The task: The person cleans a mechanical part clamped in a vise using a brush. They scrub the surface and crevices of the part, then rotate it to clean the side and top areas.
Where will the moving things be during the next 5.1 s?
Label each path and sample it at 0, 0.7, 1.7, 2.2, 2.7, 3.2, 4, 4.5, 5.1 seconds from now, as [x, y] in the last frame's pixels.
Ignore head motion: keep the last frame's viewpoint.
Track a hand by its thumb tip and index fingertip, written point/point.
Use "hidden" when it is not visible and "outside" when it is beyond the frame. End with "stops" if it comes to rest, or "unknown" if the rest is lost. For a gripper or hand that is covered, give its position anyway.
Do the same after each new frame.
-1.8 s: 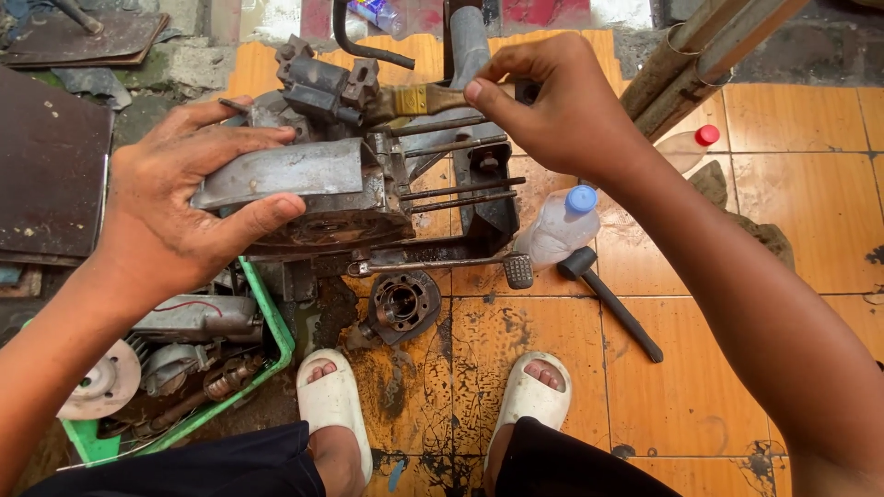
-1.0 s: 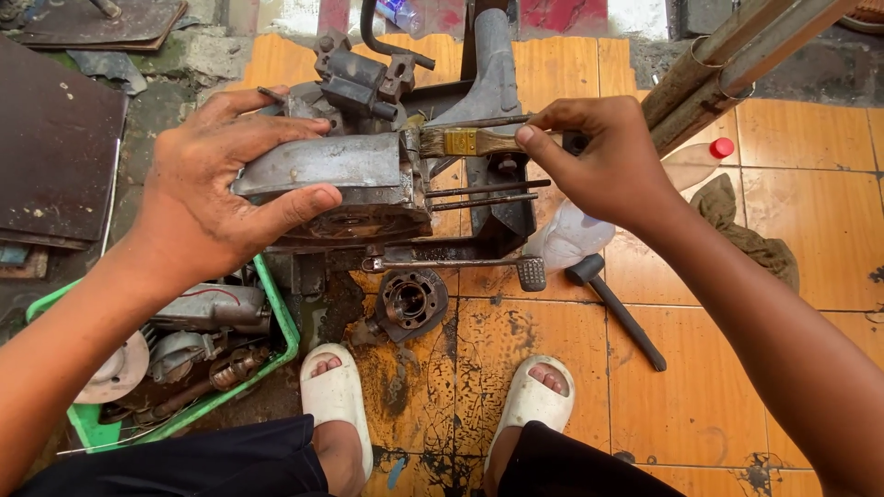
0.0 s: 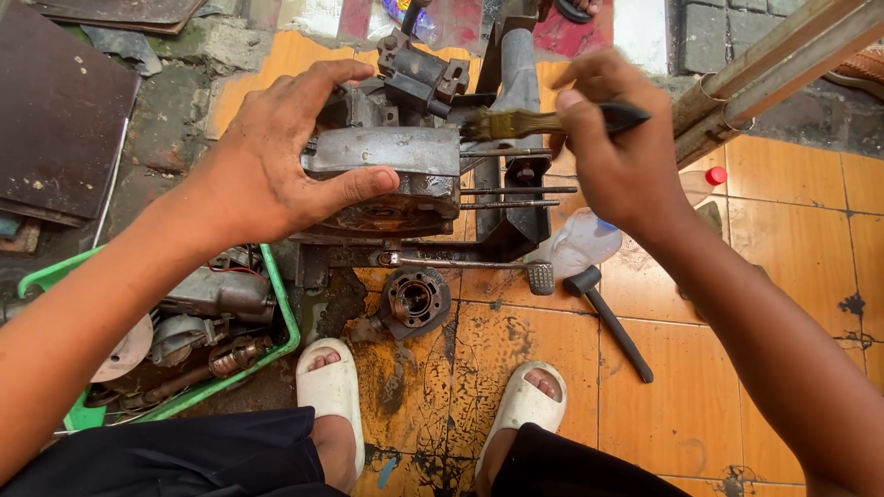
wooden-handled paintbrush: [550, 121] [550, 133] [396, 37] [297, 76] [284, 68] [623, 84] [586, 306] [592, 308] [602, 297]
grey metal engine crankcase: [384, 163] [389, 164] [357, 157] [344, 163] [350, 161] [368, 164] [389, 157] [398, 158] [425, 162]
left hand: [387, 182]/[373, 73] [383, 178]/[343, 96] [329, 175]/[260, 49] [307, 181]/[261, 54] [303, 183]/[263, 58] [295, 179]/[305, 79] [308, 175]/[314, 105] [322, 174]/[331, 92] [368, 186]/[349, 109]
right hand: [565, 95]/[567, 107] [552, 124]/[542, 149] [385, 16]/[393, 41] [289, 37]/[325, 81] [253, 50]/[305, 75] outside/[677, 52] [558, 303]/[542, 276] [560, 294]/[546, 272] [583, 288]/[568, 264]

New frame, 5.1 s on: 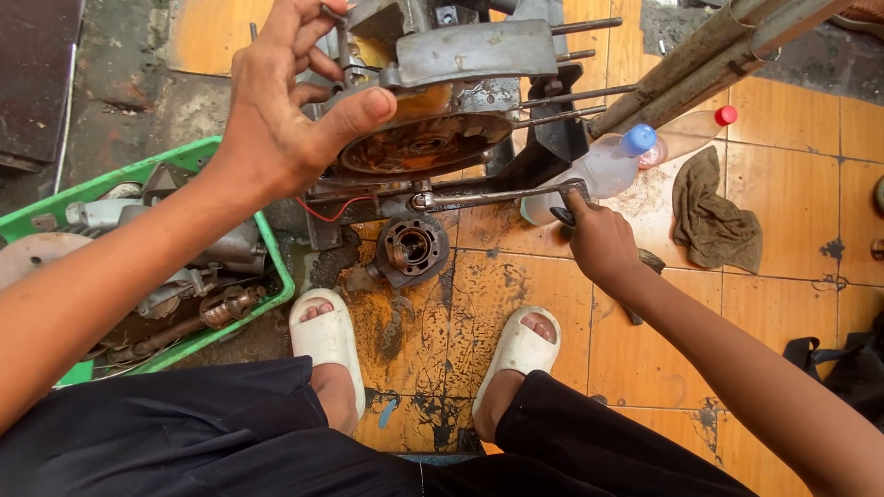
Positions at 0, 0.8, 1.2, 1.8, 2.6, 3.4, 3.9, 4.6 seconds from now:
wooden-handled paintbrush: [605, 240] [613, 238] [571, 254] [407, 236] [420, 243] [415, 252] stops
grey metal engine crankcase: [425, 91] [426, 104] [417, 100] [401, 95] stops
thin red wire: [329, 218] [329, 218] [329, 218] [225, 158] [222, 34] [325, 47] [306, 80] [298, 32]
left hand: [381, 100]/[351, 8] [379, 118]/[343, 29] [363, 140]/[332, 11] [299, 189]/[299, 141] outside [325, 30]/[352, 22] [351, 47]/[338, 6] [334, 59]/[337, 64]
right hand: [585, 231]/[572, 206] [581, 230]/[575, 204] [546, 248]/[540, 235] [400, 244]/[395, 232] [423, 246]/[422, 239] [413, 252]/[412, 245] stops

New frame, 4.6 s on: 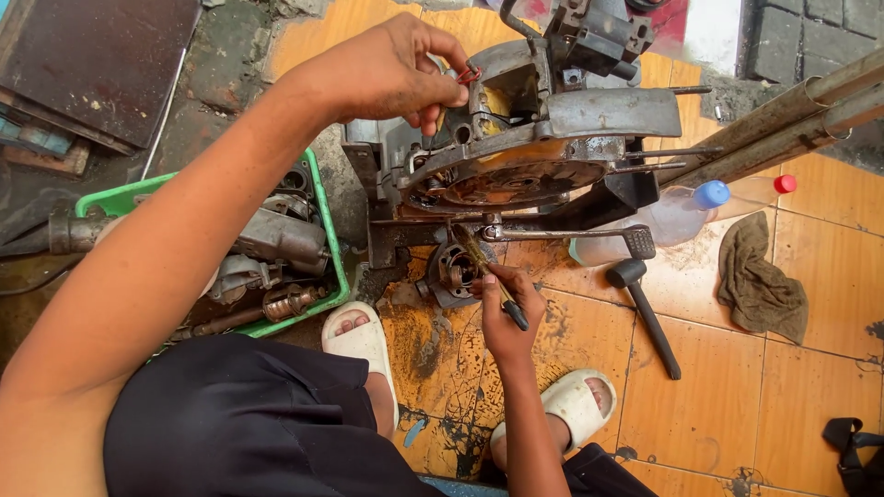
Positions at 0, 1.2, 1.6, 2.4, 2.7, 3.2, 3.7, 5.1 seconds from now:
left hand: [466, 97]/[465, 101] [450, 89]/[466, 79] [474, 99]/[464, 94] [464, 81]/[460, 76] [459, 84]/[461, 66] [466, 81]/[462, 73] [460, 50]/[456, 64] [450, 87]/[450, 94]

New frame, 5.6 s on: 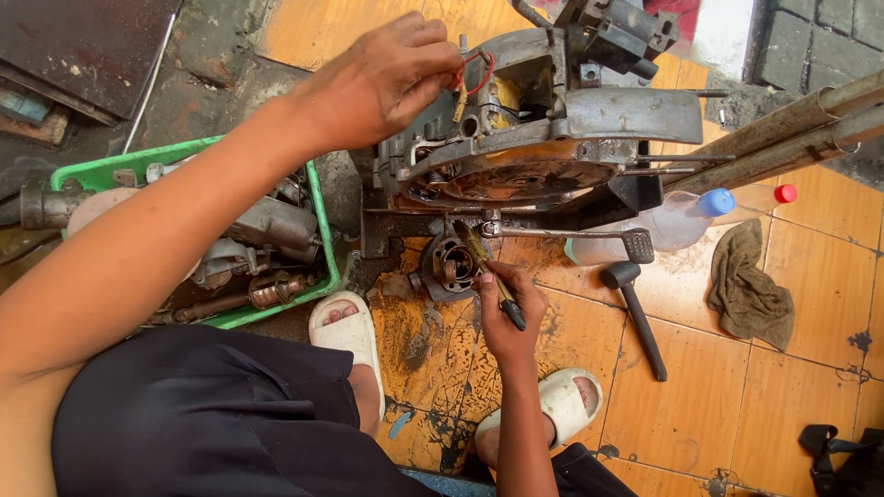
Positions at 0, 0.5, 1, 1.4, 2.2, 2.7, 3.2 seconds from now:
wooden-handled paintbrush: [489, 273] [489, 277] [483, 265] [495, 264] [490, 253] [490, 265] [489, 258]
left hand: [450, 77]/[454, 76] [434, 113]/[434, 119] [383, 8]/[375, 44] [527, 158]/[552, 102] [526, 160]/[532, 131] [533, 163]/[525, 149] [528, 165]/[525, 146]
right hand: [487, 274]/[485, 268] [483, 277]/[483, 270] [481, 270]/[478, 259] [495, 254]/[486, 250] [486, 254]/[485, 244] [481, 268]/[487, 249] [490, 246]/[474, 250]

